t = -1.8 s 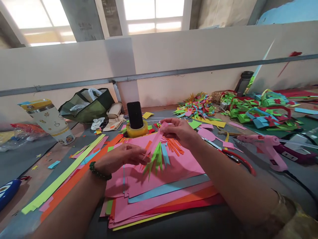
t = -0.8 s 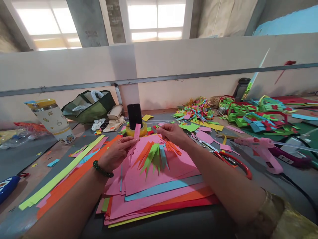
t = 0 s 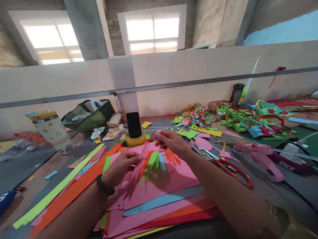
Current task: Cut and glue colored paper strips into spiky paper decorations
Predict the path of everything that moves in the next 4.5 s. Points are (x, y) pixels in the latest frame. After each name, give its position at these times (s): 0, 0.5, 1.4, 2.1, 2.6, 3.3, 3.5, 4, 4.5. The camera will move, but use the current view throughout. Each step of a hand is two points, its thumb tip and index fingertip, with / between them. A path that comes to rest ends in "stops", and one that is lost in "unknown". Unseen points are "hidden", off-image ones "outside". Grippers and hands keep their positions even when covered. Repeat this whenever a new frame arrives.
pink notched paper strip: (141, 158) (140, 155) (141, 156) (142, 167) (142, 164) (142, 170) (141, 171) (142, 164) (141, 165)
blue notched paper strip: (162, 163) (162, 165) (147, 164) (145, 167) (144, 169) (144, 172) (142, 173) (142, 169) (142, 169)
left hand: (145, 157)/(143, 163) (145, 156)/(142, 160) (148, 161)/(147, 168) (145, 161)/(145, 169) (148, 157)/(144, 169) (150, 159)/(151, 169) (149, 159)/(151, 168) (149, 159)/(152, 166) (150, 162)/(151, 167)
right hand: (155, 132)/(155, 139) (159, 158)/(169, 159) (145, 161)/(155, 163) (142, 164)/(156, 165) (143, 163)/(153, 166) (144, 154)/(144, 146) (144, 153)/(144, 146) stops

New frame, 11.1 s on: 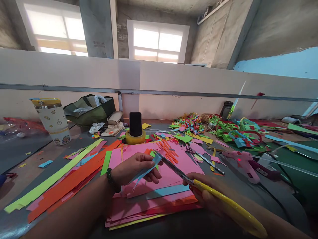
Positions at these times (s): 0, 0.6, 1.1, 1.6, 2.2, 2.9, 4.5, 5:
pink notched paper strip: (145, 173) (139, 164) (136, 158) (139, 165) (144, 149) hidden hidden hidden
blue notched paper strip: (149, 169) (143, 162) (141, 155) (143, 166) (144, 158) (170, 169) stops
yellow-handled scissors: (198, 184) (206, 162) (203, 163) stops
left hand: (158, 162)/(162, 166) (152, 152)/(152, 158) (150, 151)/(148, 153) (153, 160)/(149, 162) (149, 150)/(148, 153) (148, 163)/(151, 163) (165, 194)/(164, 186) (160, 199)/(158, 197)
right hand: (198, 188)/(186, 188) (204, 163)/(205, 161) (174, 156)/(174, 158) (161, 161)/(162, 164) (150, 147)/(148, 142) (160, 153)/(160, 152) unknown

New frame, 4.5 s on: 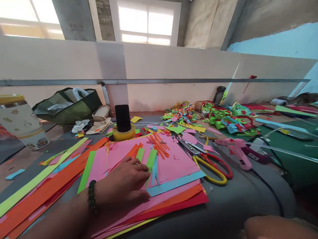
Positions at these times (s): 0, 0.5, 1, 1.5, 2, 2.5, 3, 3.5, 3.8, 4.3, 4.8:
pink hot glue gun: (235, 147) (235, 147) (240, 135) (167, 161) (165, 155) (163, 151) (163, 151) (165, 149) (165, 150) (225, 134) (235, 149)
left hand: (153, 196)/(153, 185) (148, 200)/(147, 198) (147, 202)/(143, 196) (147, 209)/(150, 193) (146, 207)/(148, 193) (146, 207)/(149, 193) (147, 206)/(148, 194) (147, 208)/(145, 196) (147, 208)/(145, 195) (146, 206)/(148, 197) (146, 193)/(142, 197)

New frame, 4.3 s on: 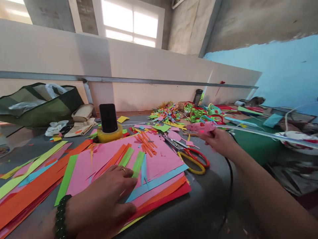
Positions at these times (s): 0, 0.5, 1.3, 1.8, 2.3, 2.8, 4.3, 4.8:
blue notched paper strip: (144, 169) (144, 169) (144, 169) (144, 169) (143, 167) (140, 157) (128, 153) (128, 154)
green notched paper strip: (138, 165) (138, 165) (138, 165) (128, 166) (121, 154) (120, 150) (126, 158) (127, 158)
pink hot glue gun: (204, 129) (211, 142) stops
left hand: (136, 205)/(137, 195) (136, 192)/(131, 197) (134, 185)/(128, 197) (131, 155)/(132, 162) (119, 145)/(120, 153) (116, 140)/(118, 147) (128, 148)/(130, 156) (128, 149)/(131, 155)
right hand: (198, 134)/(205, 140) (212, 146)/(223, 155) (139, 151)/(139, 152) (133, 146)/(134, 148) (143, 153)/(155, 157) (138, 151)/(146, 155) (127, 148)/(135, 152) (128, 147)/(135, 151)

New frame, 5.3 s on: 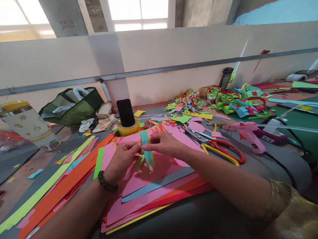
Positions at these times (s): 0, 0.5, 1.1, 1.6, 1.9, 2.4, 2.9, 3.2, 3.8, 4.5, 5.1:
blue notched paper strip: (146, 147) (148, 150) (150, 154) (150, 154) (149, 157) (147, 149) (150, 156) (149, 158) (147, 152) (145, 158) (159, 151)
green notched paper strip: (149, 152) (146, 154) (148, 158) (148, 157) (147, 161) (145, 153) (148, 160) (147, 161) (147, 156) (145, 162) (161, 154)
left hand: (146, 142)/(146, 152) (146, 143)/(145, 154) (150, 147)/(149, 157) (151, 147)/(150, 157) (150, 148)/(149, 158) (146, 144)/(144, 154) (149, 147)/(148, 157) (153, 149)/(153, 156) (154, 152)/(150, 159) (153, 149)/(152, 155) (132, 135)/(135, 139)
right hand: (142, 147)/(155, 148) (147, 148)/(155, 151) (145, 140)/(152, 145) (145, 143)/(153, 145) (144, 146)/(153, 148) (146, 154)/(154, 157) (145, 144)/(152, 146) (144, 141)/(153, 147) (146, 141)/(153, 145) (145, 138)/(150, 145) (154, 135)/(162, 141)

